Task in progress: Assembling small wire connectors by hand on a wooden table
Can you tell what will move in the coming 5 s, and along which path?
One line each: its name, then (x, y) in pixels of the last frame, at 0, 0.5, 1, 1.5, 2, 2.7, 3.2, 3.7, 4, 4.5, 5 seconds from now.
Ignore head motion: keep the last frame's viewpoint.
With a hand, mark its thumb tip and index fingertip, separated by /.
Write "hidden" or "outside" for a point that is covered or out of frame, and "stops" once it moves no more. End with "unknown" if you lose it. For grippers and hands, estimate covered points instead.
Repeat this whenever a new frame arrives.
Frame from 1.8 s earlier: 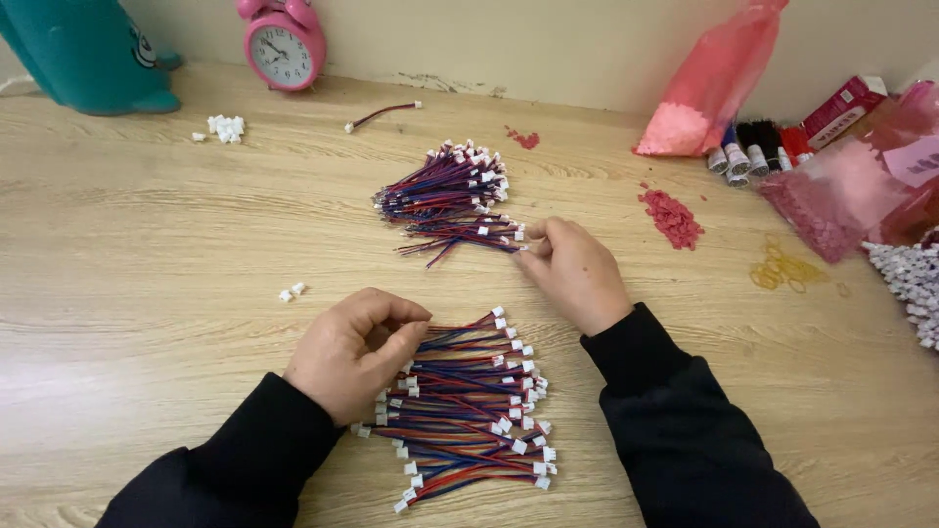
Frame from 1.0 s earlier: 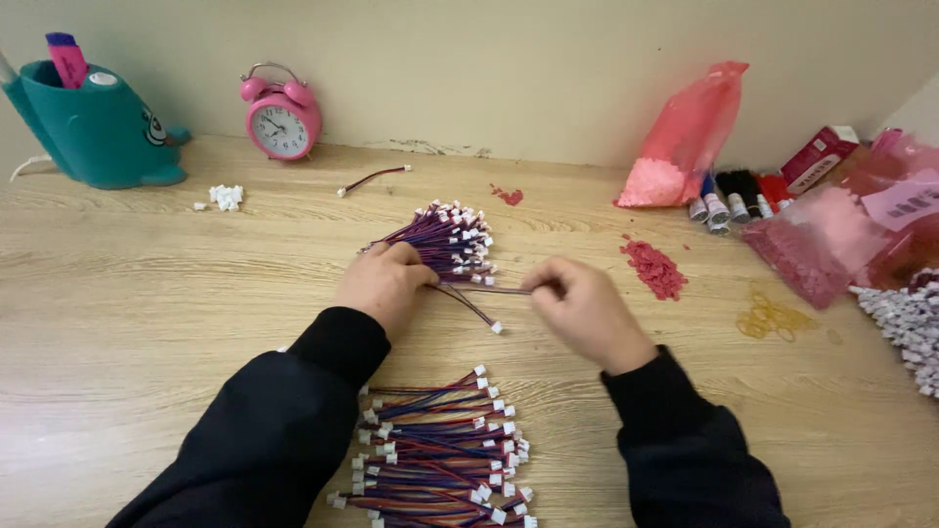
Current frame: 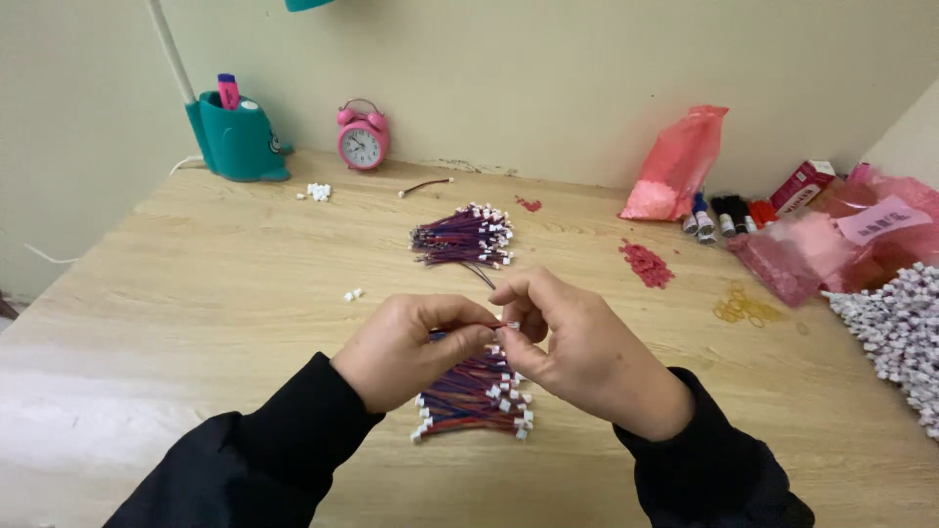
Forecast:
red, blue and black wire with white plug: (496, 327) (502, 308) (458, 286) (452, 278) (450, 280) stops
small white connector housing: (358, 292) (358, 292) (358, 292) (358, 292) (358, 292) (358, 292) (358, 292) hidden hidden hidden (434, 284)
left hand: (487, 333)/(500, 326) (444, 307)/(450, 307) (450, 289)/(456, 293) (443, 281)/(452, 282) (443, 281)/(448, 284) (437, 273)/(441, 270) (446, 278)/(446, 285) (363, 272)/(362, 253) (363, 293)/(358, 288) (392, 271)/(400, 262) (427, 278)/(437, 276)
right hand: (503, 336)/(496, 305) (559, 313)/(546, 287) (465, 282)/(459, 291) (462, 269)/(459, 279) (457, 276)/(456, 282) (460, 278)/(449, 279) (451, 283)/(451, 287) (453, 274)/(452, 279) (453, 276)/(450, 281) stops

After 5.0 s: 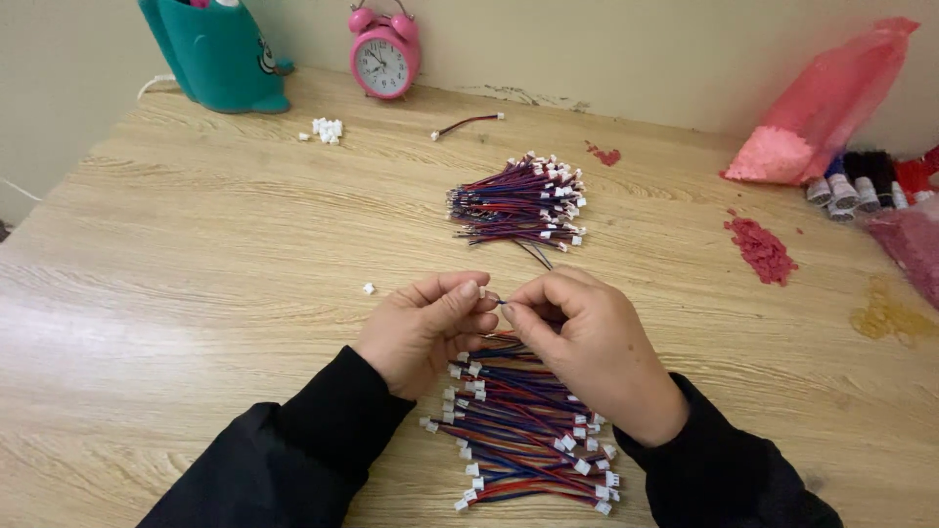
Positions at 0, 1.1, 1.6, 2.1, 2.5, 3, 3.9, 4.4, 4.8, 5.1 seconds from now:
small white connector housing: (483, 295) (491, 302) stops
left hand: (473, 288)/(486, 280) (482, 294)/(494, 290) (490, 309)/(494, 301) (487, 300)/(497, 293) (486, 304)/(495, 299) (485, 302)/(491, 296) (486, 301)/(491, 301) stops

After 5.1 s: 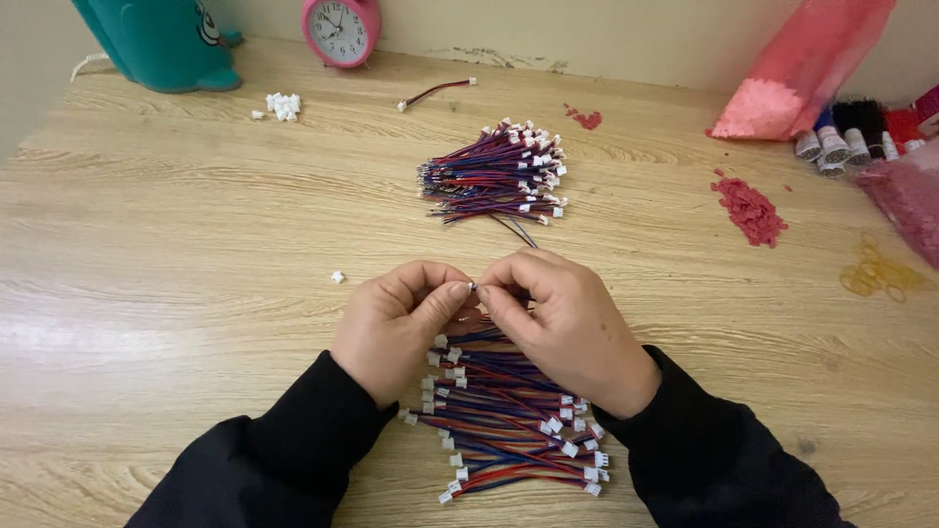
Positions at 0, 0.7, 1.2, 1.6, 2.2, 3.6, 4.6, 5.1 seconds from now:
red, blue and black wire with white plug: (478, 287) (474, 284) (477, 285) (465, 276) (465, 280) (474, 276) (476, 286) (505, 294)
small white connector housing: (471, 286) (464, 282) (471, 283) (456, 273) (459, 275) (464, 280) (467, 286) hidden
left hand: (465, 284)/(470, 285) (458, 279)/(467, 284) (464, 280)/(471, 285) (449, 266)/(451, 273) (449, 269)/(458, 263) (454, 276)/(466, 269) (460, 281)/(467, 276) (458, 293)/(464, 289)
right hand: (481, 285)/(481, 295) (486, 286)/(476, 291) (484, 284)/(478, 292) (476, 286)/(466, 289) (471, 293)/(476, 296) (486, 276)/(491, 287) (476, 288)/(484, 291) (560, 229)/(561, 218)

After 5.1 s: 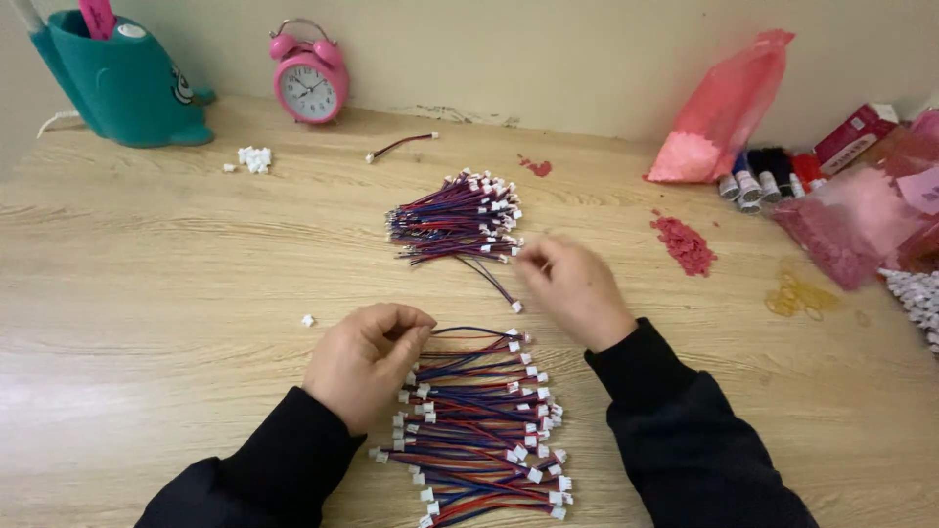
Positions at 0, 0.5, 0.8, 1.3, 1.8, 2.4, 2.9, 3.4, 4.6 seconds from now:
red, blue and black wire with white plug: (484, 274) (465, 265) (476, 263) (477, 329) (481, 351) (459, 341) (470, 320) (454, 328) (414, 335)
left hand: (425, 330)/(431, 326) (429, 322)/(432, 311) (449, 277)/(450, 264) (414, 295)/(427, 258) (462, 339)/(471, 343) (457, 338)/(455, 353) (418, 329)/(423, 331) (416, 312)/(429, 309) (428, 316)/(434, 329)
right hand: (519, 268)/(519, 258) (516, 268)/(539, 282) (528, 268)/(520, 254) (521, 315)/(521, 284) (505, 327)/(487, 316) (471, 329)/(480, 339) (520, 280)/(525, 258) (472, 320)/(472, 335) (461, 322)/(464, 336)

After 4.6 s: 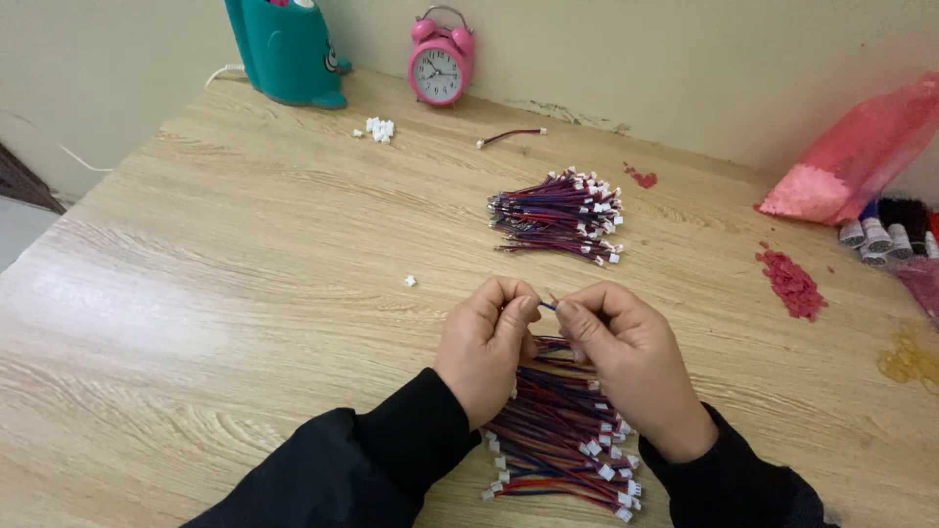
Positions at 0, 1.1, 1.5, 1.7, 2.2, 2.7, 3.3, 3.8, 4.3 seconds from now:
red, blue and black wire with white plug: (549, 305) (561, 308) (565, 308) (561, 315) (554, 319) (554, 319) (555, 327) stops
small white connector housing: (411, 280) (506, 295) (544, 301) (540, 309) (542, 316) (543, 318) stops
left hand: (531, 299)/(534, 312) (412, 283)/(406, 276) (529, 301)/(540, 288) (530, 309)/(537, 299) (530, 316)/(536, 307) (529, 318)/(536, 309) (533, 322)/(538, 314) (533, 318)/(537, 310) (534, 320)/(538, 319)
right hand: (563, 310)/(562, 324) (568, 318)/(562, 318) (574, 315)/(571, 317) (574, 327)/(573, 330) (570, 324)/(569, 329) (572, 323)/(572, 331) (568, 329)/(573, 337) stops

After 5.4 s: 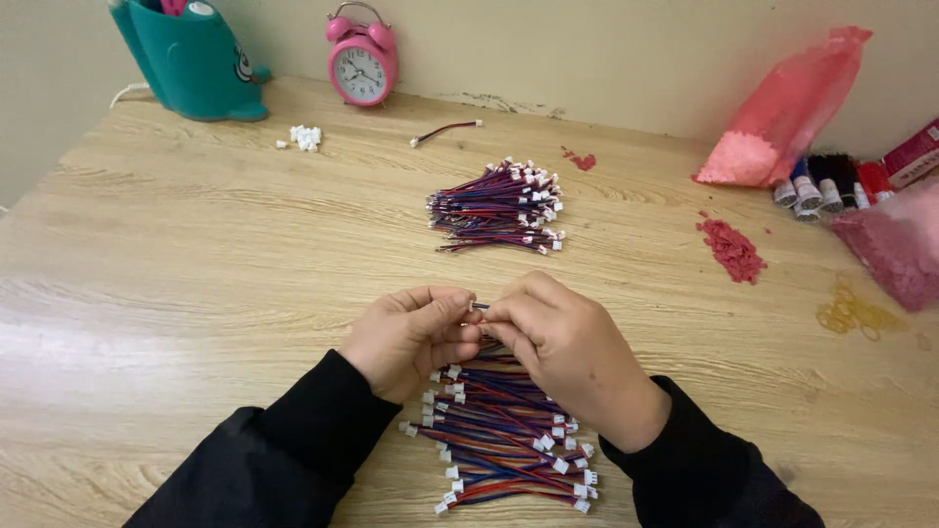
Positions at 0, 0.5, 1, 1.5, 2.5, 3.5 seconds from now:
right hand: (494, 323)/(487, 325) (490, 316)/(492, 310) (482, 317)/(482, 316) (500, 308)/(501, 314) (500, 306)/(505, 316) (496, 310)/(496, 311)

